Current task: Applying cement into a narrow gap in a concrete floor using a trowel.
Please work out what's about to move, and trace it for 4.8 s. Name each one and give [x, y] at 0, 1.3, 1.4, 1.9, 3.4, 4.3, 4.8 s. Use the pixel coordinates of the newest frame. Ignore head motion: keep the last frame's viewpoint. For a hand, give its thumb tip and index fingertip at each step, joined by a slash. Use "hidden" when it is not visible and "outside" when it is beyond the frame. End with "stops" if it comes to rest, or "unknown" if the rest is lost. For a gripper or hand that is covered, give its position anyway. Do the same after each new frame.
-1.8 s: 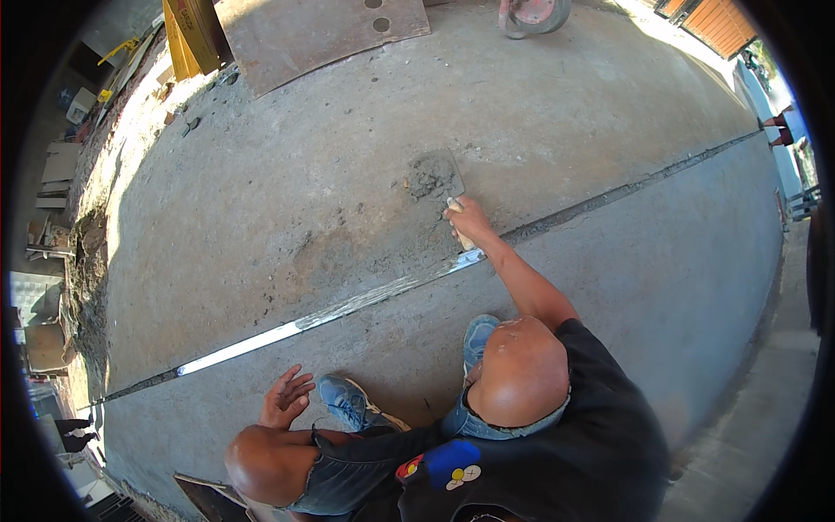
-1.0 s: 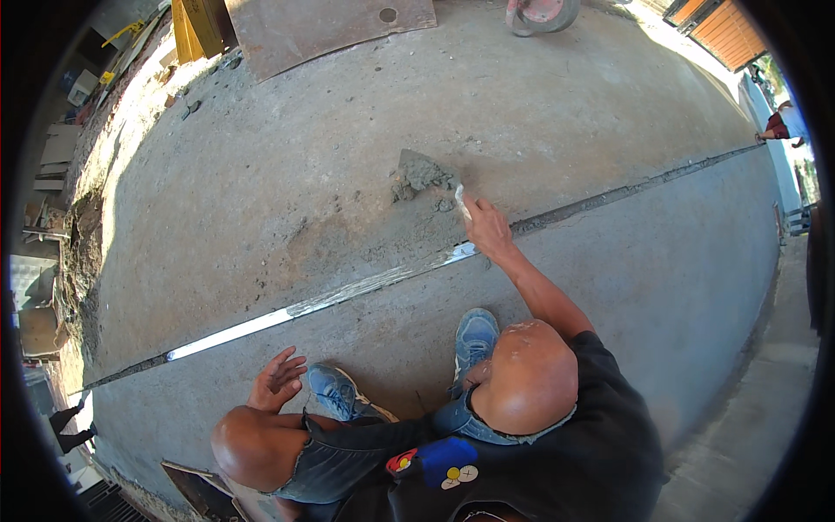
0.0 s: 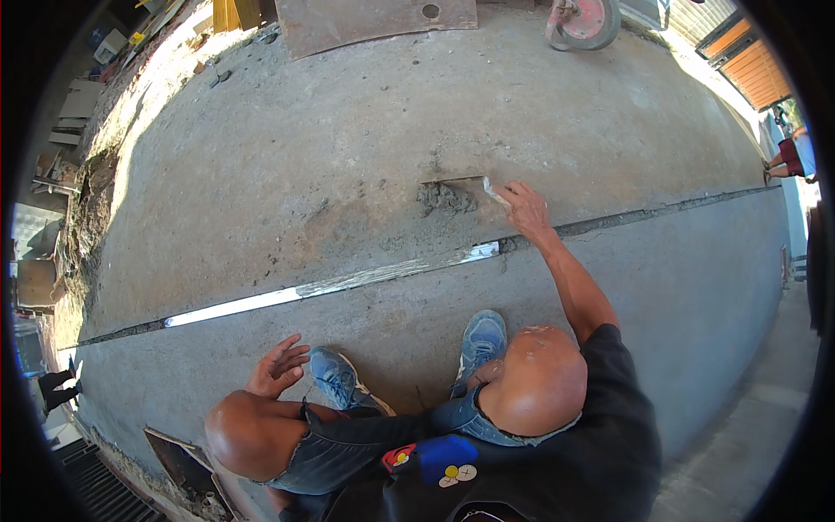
steel trowel with wooden handle: [480, 181] [451, 220] [450, 219] [423, 224] [423, 327] [395, 340] [388, 347]
lump of wet grey cement: [446, 198] [427, 196] [431, 196] [413, 192] hidden hidden [352, 363]
left hand: [302, 372]/[297, 336] [401, 189]/[390, 183] [405, 185]/[391, 177] [397, 185]/[383, 173] [199, 260]/[203, 260] [186, 263]/[192, 261] [181, 271]/[188, 269]
right hand: [509, 203]/[497, 186] [444, 244]/[454, 230] [442, 247]/[454, 236] [417, 252]/[427, 239] [433, 365]/[402, 319] [417, 376]/[387, 332] [417, 384]/[383, 343]

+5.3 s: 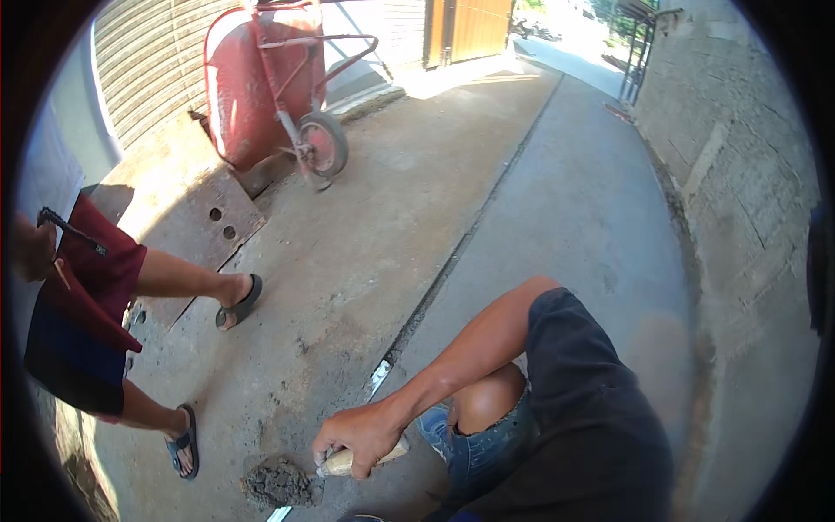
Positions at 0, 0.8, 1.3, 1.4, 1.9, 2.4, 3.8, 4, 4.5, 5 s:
steel trowel with wooden handle: [326, 467] [305, 449] [307, 442] [309, 443] [304, 436] [306, 465] [310, 468] [311, 468] [298, 442] [313, 363]
lump of wet grey cement: [277, 483] [257, 461] [257, 453] [259, 452] [251, 441] [257, 472] [271, 466] [272, 467] [252, 440] [268, 352]
left hand: outside [221, 497]/[219, 502] [217, 496]/[214, 497] [217, 494]/[213, 493] [216, 482]/[213, 486] [209, 494]/[209, 494] [199, 508]/[198, 508] [199, 508]/[198, 508] [205, 508]/[204, 508] [209, 500]/[207, 499]
right hand: [365, 475]/[326, 464] [345, 449]/[310, 440] [350, 448]/[315, 431] [351, 447]/[315, 430] [347, 444]/[309, 419] [345, 473]/[314, 457] [346, 481]/[328, 467] [348, 481]/[330, 467] [334, 459]/[308, 439] [340, 377]/[321, 355]

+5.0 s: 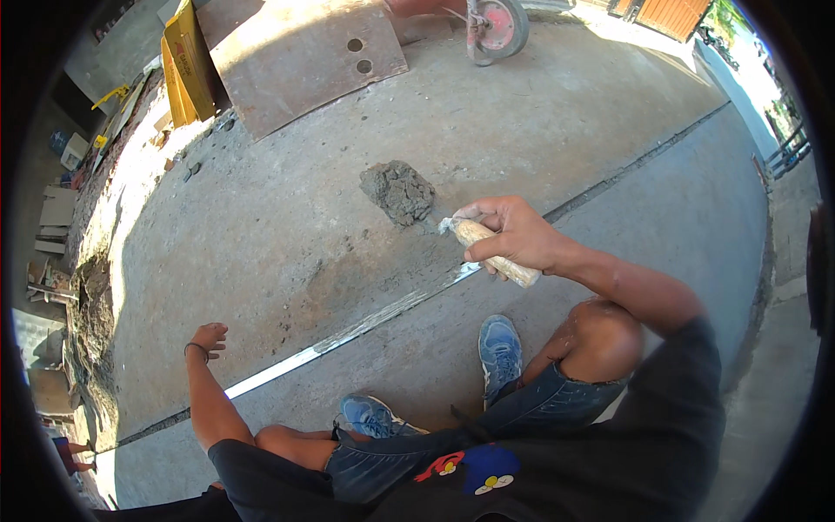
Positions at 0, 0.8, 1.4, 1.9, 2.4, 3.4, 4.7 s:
steel trowel with wooden handle: [446, 226] [573, 172] [417, 78] [316, 73] hidden [162, 114] [579, 118]
lump of wet grey cement: [398, 192] [552, 143] [380, 66] [289, 80] hidden hidden hidden
left hand: [224, 328]/[222, 326] [281, 296]/[328, 302] [314, 142]/[302, 123] [238, 202]/[232, 214] [204, 278]/[226, 309] [461, 78]/[498, 117] outside
right hand: [473, 255]/[457, 221] [581, 193]/[578, 174] [439, 89]/[428, 79] [340, 68]/[335, 66] unknown

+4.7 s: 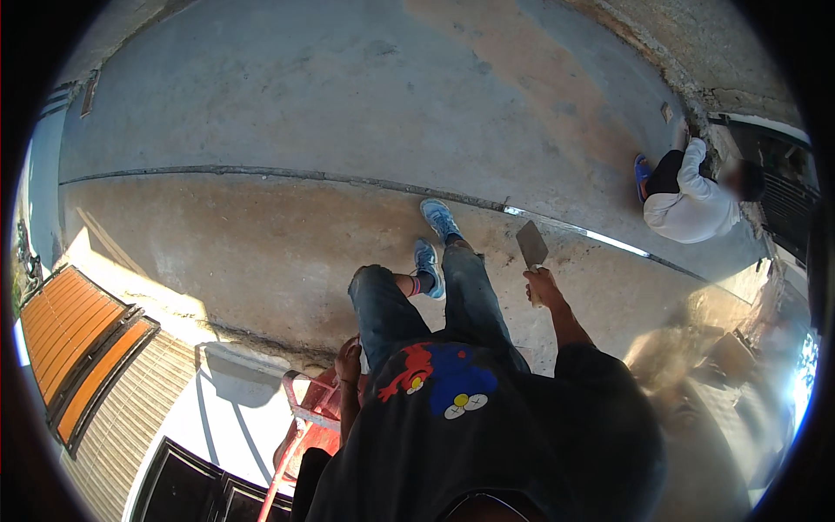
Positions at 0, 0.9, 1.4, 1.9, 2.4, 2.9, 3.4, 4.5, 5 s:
steel trowel with wooden handle: [534, 260] [382, 261] [422, 313] [377, 311] [348, 276] [350, 224] [380, 192] [352, 184] [356, 189]
left hand: [358, 347]/[353, 338] [218, 288]/[220, 280] [257, 430]/[280, 447] [308, 425]/[341, 426] [193, 249]/[202, 226] [206, 157]/[214, 139] [256, 113]/[273, 92] [253, 117]/[271, 99] [252, 117]/[270, 99]
right hand: [524, 273]/[529, 276] [372, 283]/[386, 277] [413, 312]/[408, 314] [365, 317]/[364, 318] [342, 273]/[337, 274] [336, 215]/[337, 216] [369, 181]/[368, 188] [342, 173]/[340, 180] [344, 176]/[343, 184]

